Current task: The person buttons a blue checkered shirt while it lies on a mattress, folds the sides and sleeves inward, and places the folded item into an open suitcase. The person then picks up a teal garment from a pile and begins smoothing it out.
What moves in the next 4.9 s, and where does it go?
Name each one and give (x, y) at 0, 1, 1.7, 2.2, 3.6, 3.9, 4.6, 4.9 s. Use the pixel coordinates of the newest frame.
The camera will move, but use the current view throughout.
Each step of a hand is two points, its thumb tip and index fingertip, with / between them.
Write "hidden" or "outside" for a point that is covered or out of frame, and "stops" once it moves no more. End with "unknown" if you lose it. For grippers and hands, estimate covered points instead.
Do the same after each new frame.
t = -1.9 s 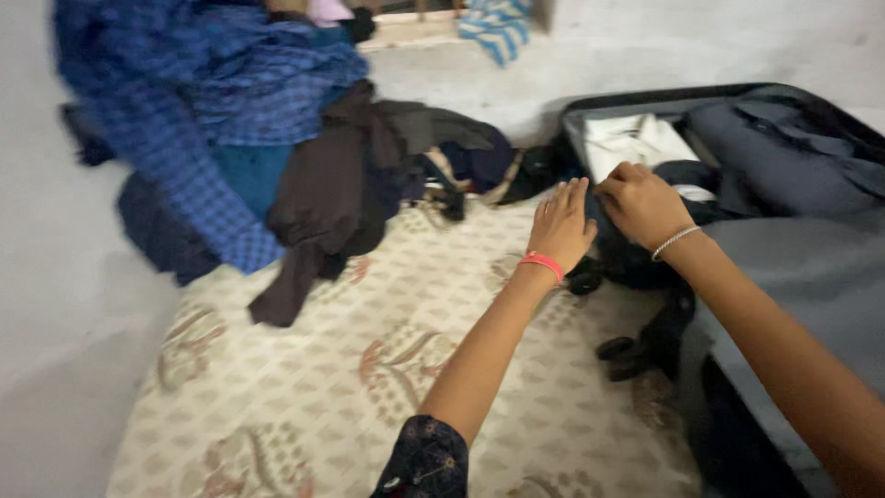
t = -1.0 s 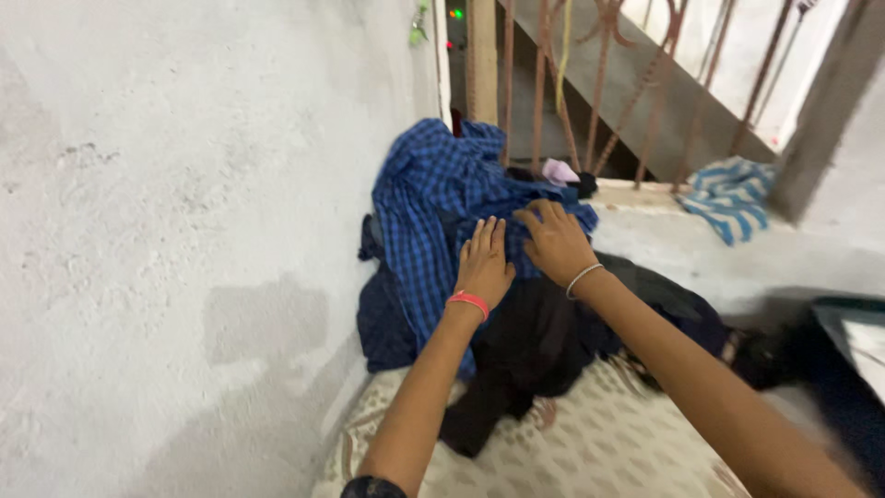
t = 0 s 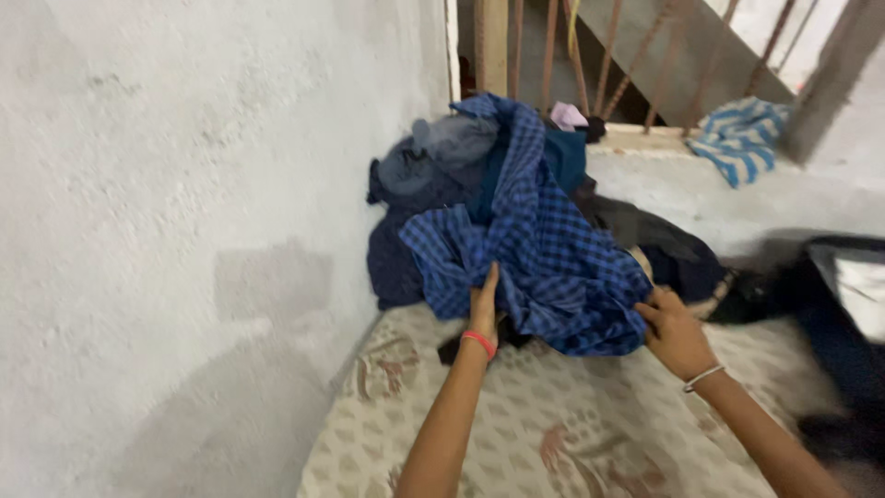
blue checkered shirt: (542, 256) (640, 340) (652, 346) (635, 340) (627, 359) (621, 368) (613, 349) (619, 343)
left hand: (494, 272)/(490, 269) (578, 411)/(582, 393) (651, 387)/(648, 402) (584, 360)/(555, 341) (555, 327)/(559, 323) (579, 341)/(585, 307) (543, 344)/(555, 324) (527, 332)/(533, 325)
right hand: (646, 326)/(637, 307) (673, 419)/(682, 390) (737, 415)/(735, 395) (645, 413)/(656, 403) (668, 337)/(659, 313) (614, 342)/(629, 332) (623, 274)/(626, 268) (658, 257)/(660, 250)

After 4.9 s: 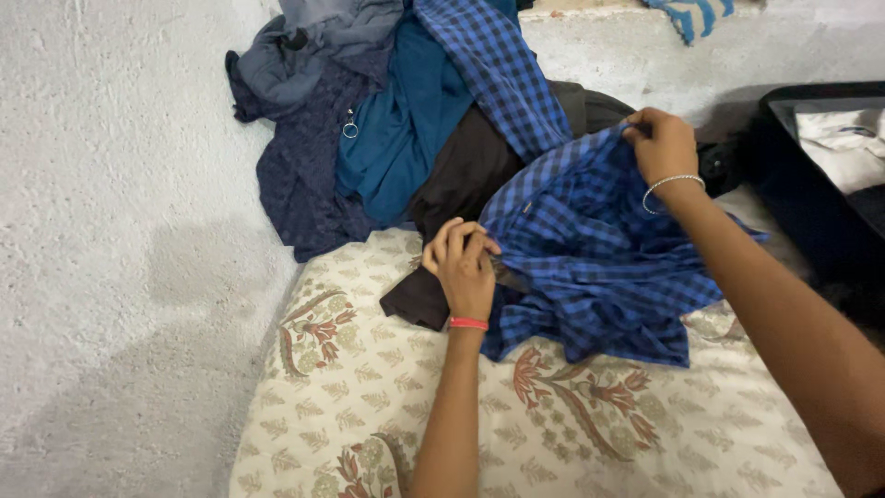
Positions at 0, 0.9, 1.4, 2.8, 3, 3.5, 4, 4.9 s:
blue checkered shirt: (592, 242) (586, 231) (595, 242) (587, 245) (606, 246) (577, 257) (599, 250) (584, 237)
left hand: (485, 248)/(491, 238) (465, 248)/(468, 244) (500, 253)/(483, 220) (471, 245)/(455, 246) (480, 249)/(466, 229) (468, 264)/(477, 232) (516, 255)/(505, 249) (507, 238)/(498, 218)
right hand: (625, 132)/(628, 122) (681, 151)/(690, 143) (672, 197)/(674, 181) (697, 138)/(709, 133) (713, 145)/(717, 132) (576, 224)/(560, 212) (544, 262)/(545, 250) (532, 244)/(529, 230)

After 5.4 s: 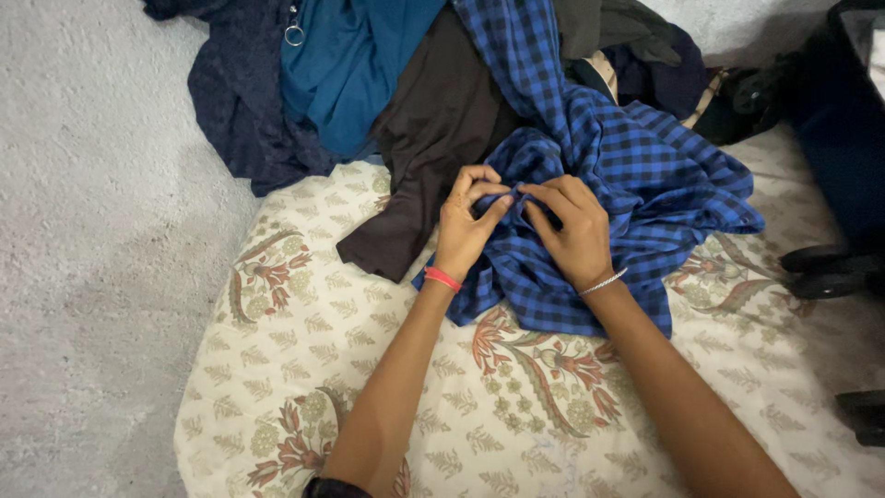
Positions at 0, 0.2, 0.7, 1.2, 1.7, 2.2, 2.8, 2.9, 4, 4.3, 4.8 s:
blue checkered shirt: (602, 201) (605, 201) (603, 200) (604, 196) (605, 194) (572, 211) (564, 200) (566, 202) (597, 202) stops
left hand: (511, 199)/(496, 181) (530, 215)/(497, 180) (509, 200)/(488, 181) (510, 202)/(493, 180) (524, 210)/(499, 186) (451, 178)/(427, 177) (420, 166)/(398, 168) (424, 167)/(404, 168) (495, 204)/(488, 209) (478, 207)/(473, 193) (488, 208)/(489, 185)
right hand: (527, 206)/(525, 187) (526, 205)/(526, 190) (522, 210)/(529, 194) (527, 216)/(530, 205) (539, 205)/(539, 200) (531, 222)/(536, 188) (554, 261)/(553, 242) (560, 263)/(554, 241) (507, 227)/(510, 201) (517, 196)/(516, 185) (537, 187)/(526, 176)

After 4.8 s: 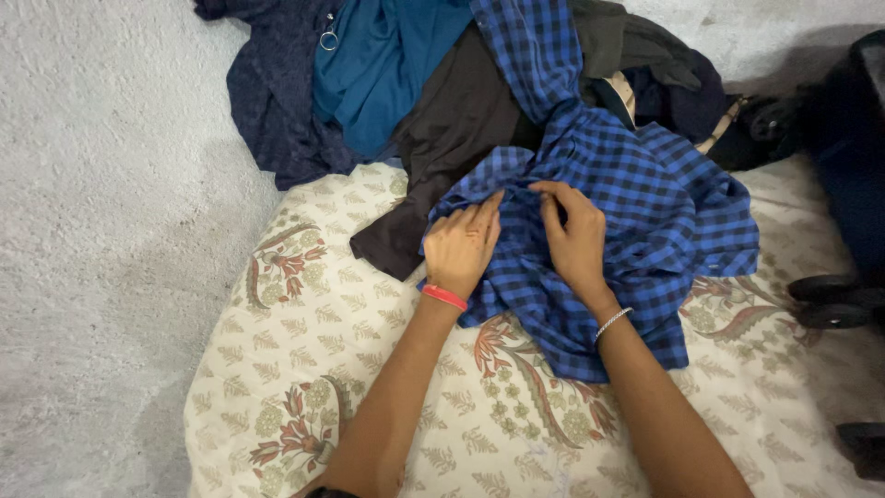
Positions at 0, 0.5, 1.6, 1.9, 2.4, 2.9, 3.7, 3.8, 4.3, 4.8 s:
blue checkered shirt: (602, 219) (602, 221) (607, 222) (604, 221) (606, 220) (609, 216) (579, 219) (580, 213) (586, 207) (585, 207)
left hand: (496, 213)/(499, 191) (497, 236)/(491, 176) (523, 219)/(511, 217) (518, 214)/(495, 213) (516, 215)/(508, 206) (519, 219)/(518, 206) (524, 227)/(532, 215) (547, 254)/(555, 237) (551, 234)/(537, 231) (559, 236)/(551, 227)
right hand: (545, 197)/(535, 185) (543, 211)/(531, 184) (531, 213)/(535, 203) (531, 217)/(529, 206) (527, 223)/(536, 210) (531, 224)/(538, 214) (581, 227)/(567, 211) (574, 229)/(566, 214) (573, 230)/(573, 221) (572, 232)/(576, 220)

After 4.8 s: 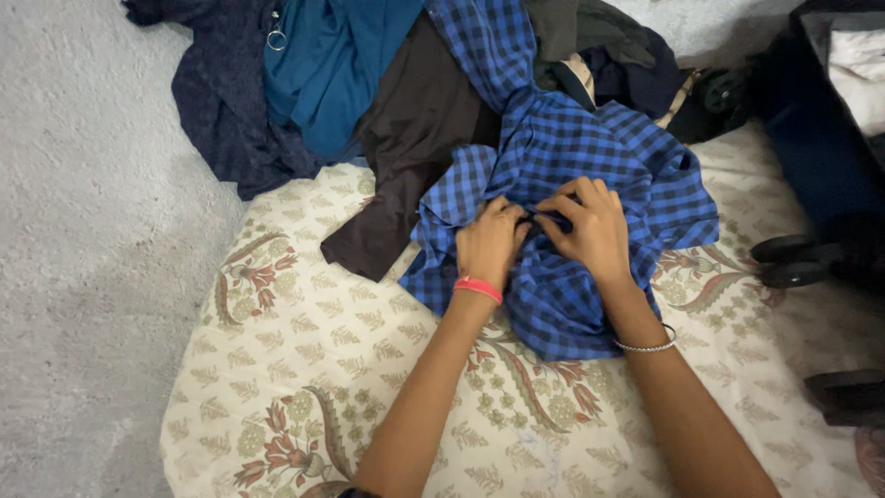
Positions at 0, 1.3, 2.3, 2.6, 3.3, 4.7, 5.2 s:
left hand: (528, 224)/(520, 217) (532, 222)/(522, 212) (531, 217)/(526, 198) (527, 214)/(528, 202) (562, 242)/(582, 216) (613, 218)/(600, 215) (601, 213)/(598, 202)
right hand: (541, 220)/(543, 208) (540, 227)/(544, 207) (541, 217)/(548, 209) (541, 217)/(543, 207) (616, 211)/(606, 176) (614, 203)/(624, 192) (619, 206)/(625, 192)

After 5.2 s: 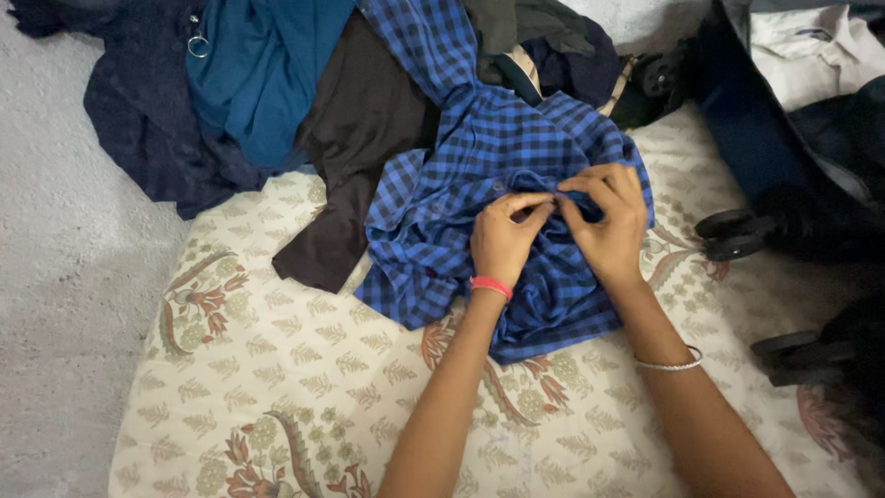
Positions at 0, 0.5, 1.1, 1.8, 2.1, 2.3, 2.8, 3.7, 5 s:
blue checkered shirt: (501, 187) (503, 186) (503, 184) (518, 190) (513, 210) (493, 218) (456, 209) (472, 185) (469, 191)
left hand: (548, 208)/(545, 198) (540, 200)/(519, 194) (541, 210)/(541, 184) (529, 201)/(527, 188) (422, 221)/(368, 196) (371, 207)/(331, 180) (365, 221)/(352, 162) (552, 274)/(559, 245) (567, 217)/(559, 210)
right hand: (563, 200)/(568, 187) (548, 216)/(555, 199) (554, 207)/(562, 201) (576, 212)/(580, 203) (576, 216)/(580, 206) (573, 216)/(579, 202) (583, 202)/(610, 157) (700, 96)/(690, 70) (578, 217)/(583, 202)

